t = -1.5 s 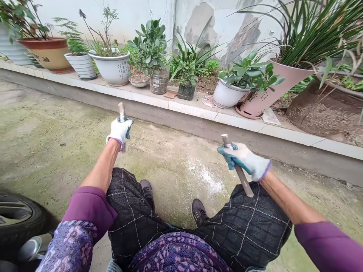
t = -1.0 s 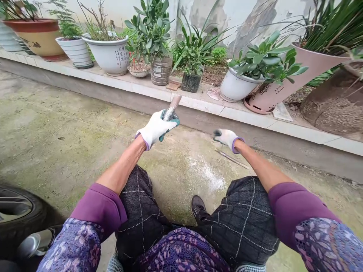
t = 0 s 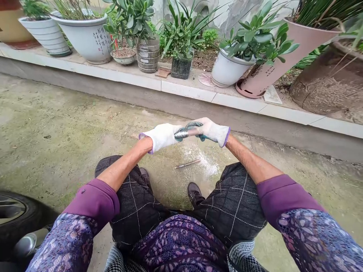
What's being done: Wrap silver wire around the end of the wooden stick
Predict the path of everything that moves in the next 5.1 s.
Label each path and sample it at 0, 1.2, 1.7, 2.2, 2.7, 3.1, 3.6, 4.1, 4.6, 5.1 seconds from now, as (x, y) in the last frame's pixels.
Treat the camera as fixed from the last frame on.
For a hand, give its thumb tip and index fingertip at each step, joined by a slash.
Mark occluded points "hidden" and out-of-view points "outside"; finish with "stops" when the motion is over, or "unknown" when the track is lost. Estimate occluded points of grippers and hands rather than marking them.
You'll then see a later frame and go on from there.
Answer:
wooden stick with thick silver wire coil: (169, 135) (161, 133) (170, 138) (164, 132) (171, 134) (163, 130) (173, 137) (160, 131) (175, 132) (171, 136)
wooden stick with thin wire band: (188, 164) (188, 160) (188, 160) (188, 159) (187, 157) (185, 155) (201, 151) (177, 155) (181, 152) (184, 147)
left hand: (178, 140)/(179, 136) (170, 133)/(170, 132) (177, 143)/(178, 141) (172, 132)/(172, 132) (178, 139)/(177, 137) (172, 130)/(173, 131) (179, 140)/(179, 140) (168, 131)/(169, 131) (183, 135)/(182, 133) (177, 139)/(177, 139)
right hand: (188, 132)/(185, 133) (186, 142)/(183, 146) (188, 135)/(186, 137) (190, 138)/(188, 141) (189, 133)/(186, 134) (187, 135)/(185, 138) (194, 133)/(191, 134) (183, 140)/(180, 144) (193, 131)/(191, 132) unknown

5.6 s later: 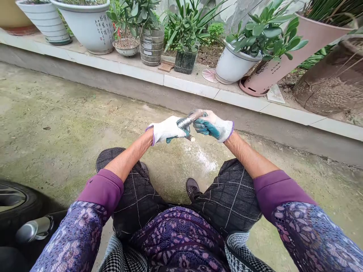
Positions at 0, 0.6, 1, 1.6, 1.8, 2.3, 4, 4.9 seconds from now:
wooden stick with thick silver wire coil: (177, 125) (194, 128) (185, 125) (186, 123) (182, 120) (181, 127) (191, 135) (167, 114)
wooden stick with thin wire band: (190, 138) (191, 145) (192, 150) (195, 132) (189, 148) (182, 142) (194, 147) (196, 156)
left hand: (187, 137)/(187, 134) (203, 131)/(205, 141) (195, 130)/(192, 132) (194, 119)/(191, 125) (187, 125)/(183, 121) (192, 132)/(188, 131) (201, 129)/(195, 134) (177, 106)/(178, 108)
right hand: (191, 122)/(197, 121) (205, 115)/(202, 115) (191, 113)/(199, 116) (195, 107)/(198, 112) (191, 111)/(201, 117) (185, 119)/(195, 123) (198, 124)/(200, 127) (199, 137)/(196, 138)

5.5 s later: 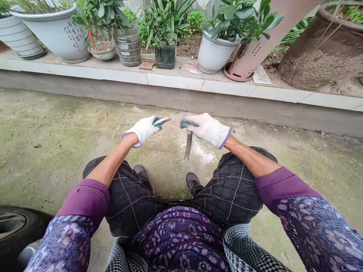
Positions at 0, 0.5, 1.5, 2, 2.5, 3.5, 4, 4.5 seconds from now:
wooden stick with thick silver wire coil: (147, 127) (162, 128) (172, 110) (132, 112) (131, 116) (162, 147) (153, 119) (162, 137)
wooden stick with thin wire band: (188, 142) (189, 133) (191, 135) (192, 136) (201, 123) (200, 111) (190, 130) (185, 135)
left hand: (161, 129)/(159, 125) (174, 135)/(175, 128) (183, 109)/(183, 102) (135, 93)/(137, 98) (136, 102)/(132, 109) (166, 149)/(168, 147) (163, 121)/(161, 120) (166, 136)/(167, 135)
right hand: (186, 126)/(181, 129) (183, 122)/(180, 125) (175, 135)/(173, 123) (175, 126)/(175, 123) (191, 95)/(193, 107) (187, 93)/(190, 95) (177, 123)/(177, 122) (177, 133)/(175, 128)

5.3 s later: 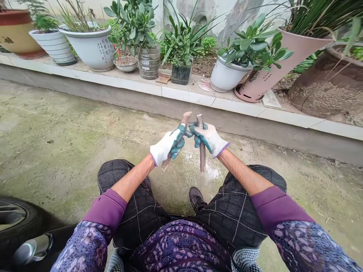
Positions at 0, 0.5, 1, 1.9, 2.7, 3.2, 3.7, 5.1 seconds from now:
wooden stick with thick silver wire coil: (176, 141) (189, 135) (167, 134) (176, 154) (169, 136) (171, 136) (164, 132) (155, 145)
wooden stick with thin wire band: (201, 143) (212, 143) (211, 140) (208, 134) (195, 147) (189, 150) (194, 147) (196, 146)
left hand: (187, 128)/(188, 138) (198, 125)/(197, 128) (176, 121)/(174, 122) (183, 157)/(183, 157) (182, 137)/(180, 136) (180, 139)/(178, 136) (176, 133)/(174, 132) (163, 147)/(164, 147)
right hand: (189, 128)/(192, 127) (207, 118)/(207, 120) unknown

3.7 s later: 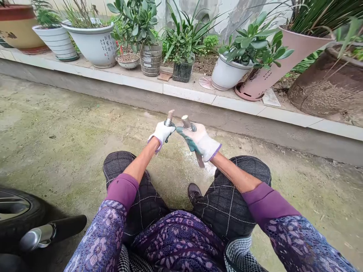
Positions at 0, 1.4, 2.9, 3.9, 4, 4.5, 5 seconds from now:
wooden stick with thick silver wire coil: (165, 128) (156, 140) (178, 137) (161, 123) (164, 128) (173, 132) (173, 121)
wooden stick with thin wire band: (193, 142) (195, 141) (204, 133) (206, 144) (209, 139) stops
left hand: (177, 129)/(174, 128) (164, 143)/(165, 142) (193, 140)/(192, 135) (169, 126)/(168, 125) (167, 131)/(169, 131) (181, 138)/(180, 137) (180, 117)/(179, 120)
right hand: (175, 130)/(185, 134) (178, 131)/(186, 132) (190, 119)/(193, 118) (189, 135)/(199, 138) (195, 128)/(202, 130) (197, 120)/(204, 125) (197, 122)/(204, 126)

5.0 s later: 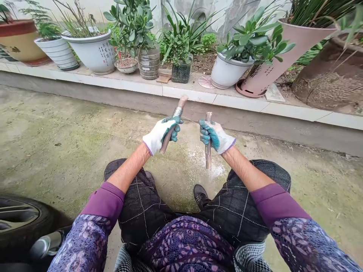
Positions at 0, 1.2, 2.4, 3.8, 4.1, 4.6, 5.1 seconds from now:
wooden stick with thick silver wire coil: (174, 124) (185, 132) hidden (186, 143) (177, 135) (165, 129) (168, 145)
wooden stick with thin wire band: (208, 141) (212, 140) (204, 148) (197, 155) (197, 155) (197, 154) (192, 155)
left hand: (180, 120)/(180, 123) (199, 135)/(186, 138) unknown
right hand: (198, 123)/(206, 127) (205, 120)/(209, 123) (188, 134)/(197, 139) (186, 120)/(188, 127) (183, 127)/(186, 130) (186, 136)/(184, 138) (185, 137)/(184, 140)

